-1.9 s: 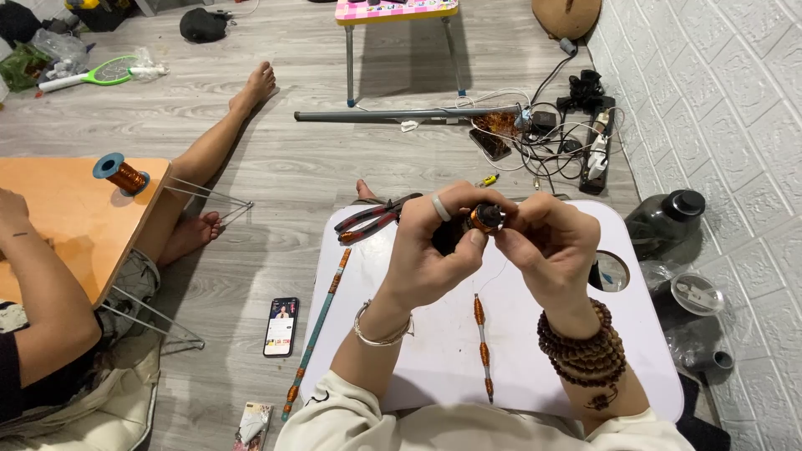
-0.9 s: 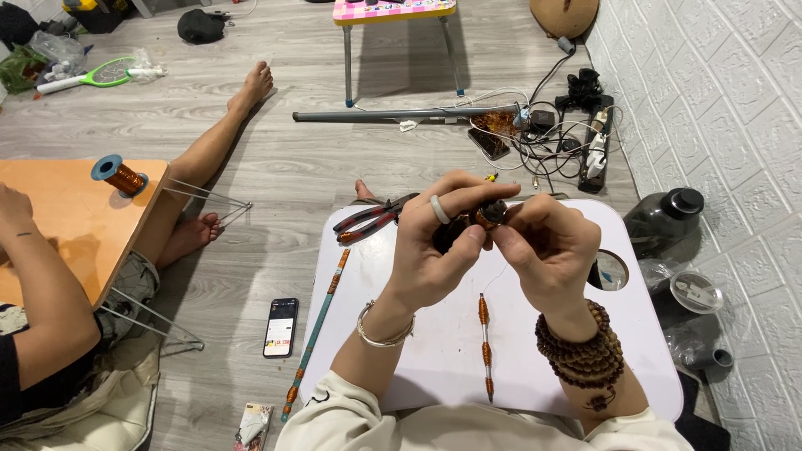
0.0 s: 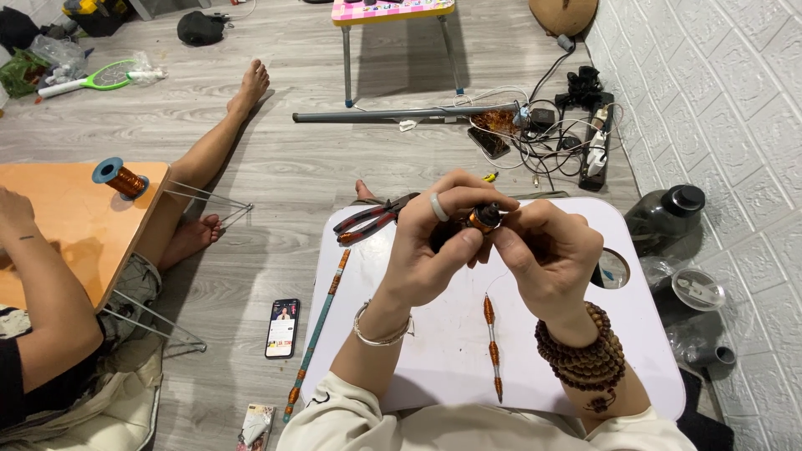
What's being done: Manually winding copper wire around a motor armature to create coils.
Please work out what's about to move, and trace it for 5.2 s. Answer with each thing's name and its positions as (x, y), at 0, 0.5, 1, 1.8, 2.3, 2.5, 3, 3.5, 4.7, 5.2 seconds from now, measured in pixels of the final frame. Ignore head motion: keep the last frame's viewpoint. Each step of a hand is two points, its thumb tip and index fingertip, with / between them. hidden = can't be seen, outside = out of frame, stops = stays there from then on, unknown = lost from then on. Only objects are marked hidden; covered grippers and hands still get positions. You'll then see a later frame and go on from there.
small motor armature with copper coil: (480, 220) (495, 208) (478, 212) (481, 216) (487, 210) (481, 214) (474, 220) stops
left hand: (480, 229)/(507, 201) (492, 220)/(512, 170) (476, 216)/(505, 187) (476, 224)/(507, 185) (479, 211)/(499, 181) (475, 225)/(501, 183) (476, 231)/(499, 201) (474, 233)/(501, 204) (475, 236)/(496, 216) (473, 235)/(497, 215)
right hand: (497, 230)/(496, 240) (512, 216)/(512, 229) (495, 219)/(497, 232) (499, 225)/(498, 236) (497, 219)/(498, 227) (491, 222)/(493, 231) (488, 227)/(488, 231) (483, 228)/(483, 232) (489, 231)/(483, 237) (486, 224)/(484, 236)

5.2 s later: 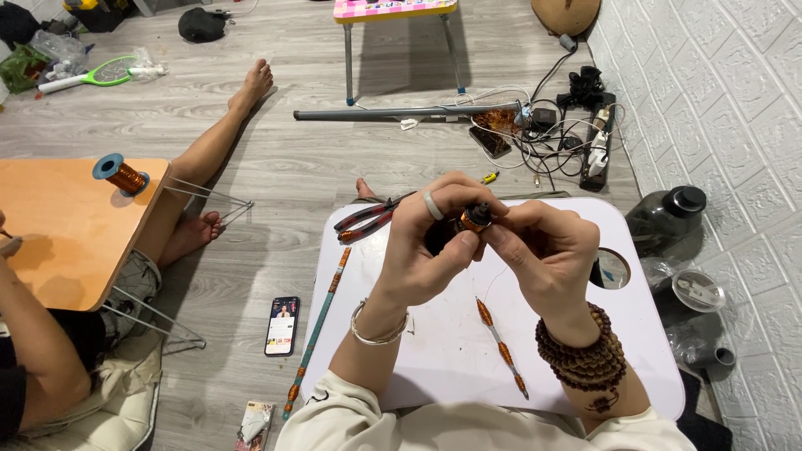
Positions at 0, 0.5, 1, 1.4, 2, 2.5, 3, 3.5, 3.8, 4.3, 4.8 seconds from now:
small motor armature with copper coil: (470, 220) (488, 208) (491, 203) (482, 208) (495, 203) (486, 204) (486, 209) (482, 214) (482, 217) stops
left hand: (475, 233)/(499, 213) (487, 221)/(503, 174) (501, 218)/(514, 161) (477, 214)/(506, 163) (497, 220)/(501, 157) (486, 219)/(517, 183) (482, 221)/(509, 203) (482, 226)/(504, 215) (486, 230)/(507, 215) (489, 236)/(506, 223) (487, 233)/(505, 225)
right hand: (488, 223)/(486, 234) (503, 216)/(502, 228) (501, 209)/(503, 228) (479, 214)/(485, 221) (510, 209)/(502, 195) (496, 214)/(495, 205) (501, 217)/(508, 219) (503, 227)/(508, 231) (507, 230)/(511, 233) stops

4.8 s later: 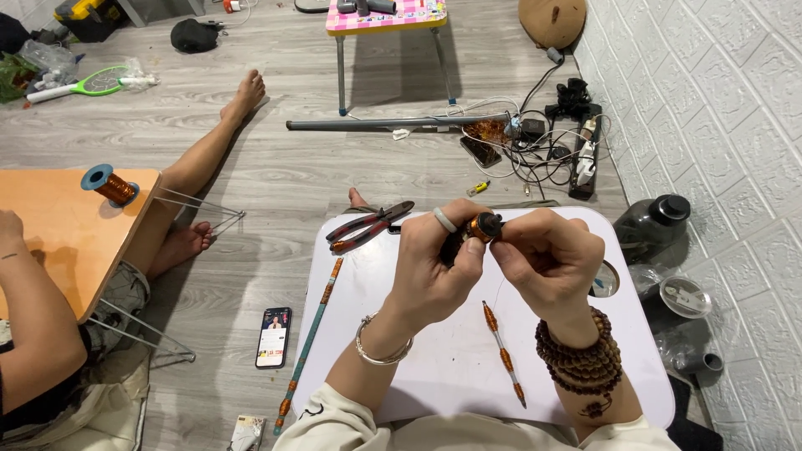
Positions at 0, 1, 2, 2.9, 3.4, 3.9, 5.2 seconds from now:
left hand: (477, 243)/(495, 234) (478, 239)/(498, 219) (472, 243)/(492, 226) (470, 248)/(486, 231) (469, 245)/(483, 238) (474, 243)/(474, 210) (473, 241)/(497, 215)

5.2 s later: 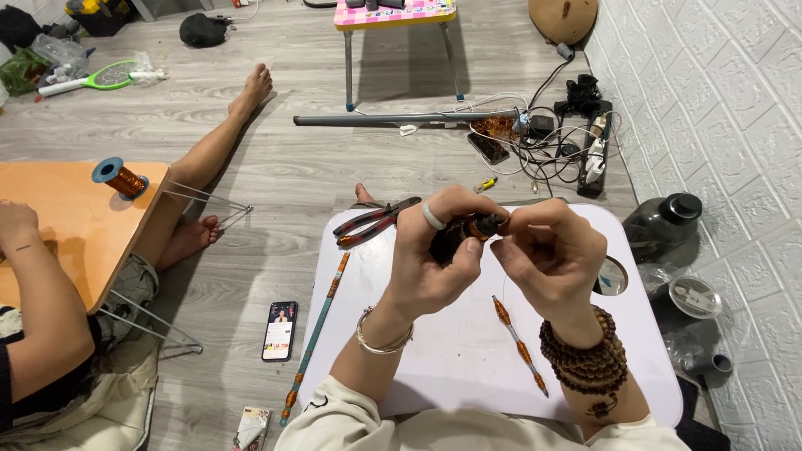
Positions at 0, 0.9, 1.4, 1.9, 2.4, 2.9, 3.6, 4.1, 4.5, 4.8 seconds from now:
left hand: (479, 239)/(504, 212) (475, 240)/(496, 207) (475, 241)/(493, 214) (472, 248)/(487, 220) (472, 249)/(488, 223) (475, 251)/(491, 223) (479, 255)/(491, 225) (480, 253)/(493, 225) (487, 237)/(506, 207) (500, 234)/(513, 201)
right hand: (498, 241)/(502, 230) (496, 241)/(504, 237) (495, 244)/(502, 240) (492, 247)/(497, 246) (496, 249)/(501, 245) (500, 246)/(502, 245) (493, 250)/(499, 251) (498, 248)/(501, 250) (509, 228)/(519, 225) (507, 228)/(519, 232)

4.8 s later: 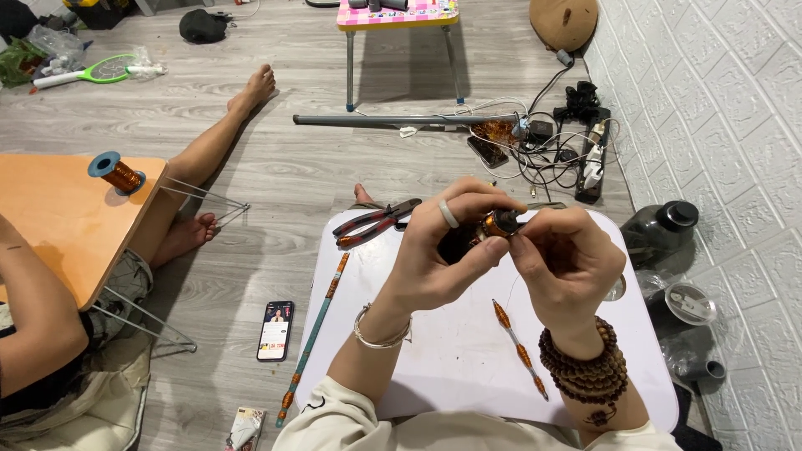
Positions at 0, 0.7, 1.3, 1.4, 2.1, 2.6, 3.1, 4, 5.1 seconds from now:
left hand: (505, 237)/(519, 205) (490, 228)/(519, 189) (489, 239)/(515, 213) (489, 236)/(517, 209) (486, 219)/(515, 179) (486, 230)/(515, 200) (483, 227)/(511, 201) (499, 244)/(523, 200) (486, 240)/(510, 213)
right hand: (511, 232)/(522, 235) (506, 232)/(514, 237) (505, 239)/(511, 239) (504, 237)/(510, 240) (505, 227)/(512, 234) (501, 227)/(505, 232) (503, 226)/(507, 228) (513, 235)/(514, 234) (501, 241)/(503, 242)

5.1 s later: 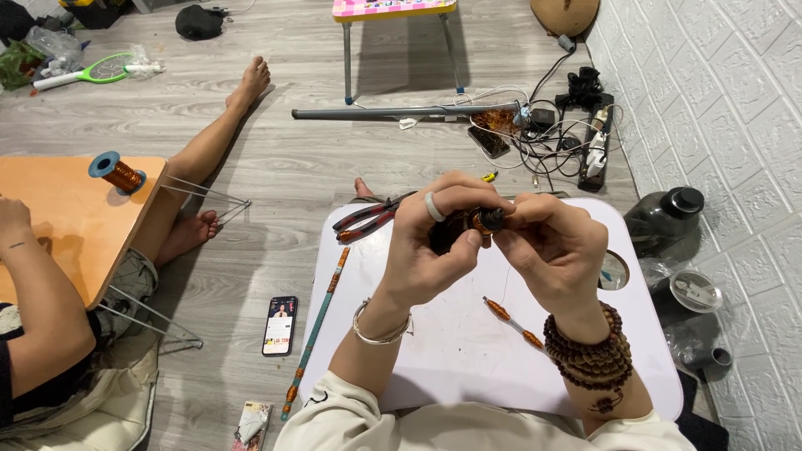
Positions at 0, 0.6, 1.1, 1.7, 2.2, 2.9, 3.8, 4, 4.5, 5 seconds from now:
small motor armature with copper coil: (479, 223) (475, 230) (473, 226) (489, 214) (493, 209) (485, 215) (476, 219) (474, 221) (485, 215) (494, 209)
left hand: (481, 232)/(505, 203) (482, 243)/(501, 216) (479, 239)/(499, 216) (491, 224)/(507, 182) (480, 212)/(510, 178) (477, 218)/(508, 180) (480, 231)/(505, 202) (477, 231)/(502, 209) (488, 228)/(507, 177) (485, 215)/(513, 174)

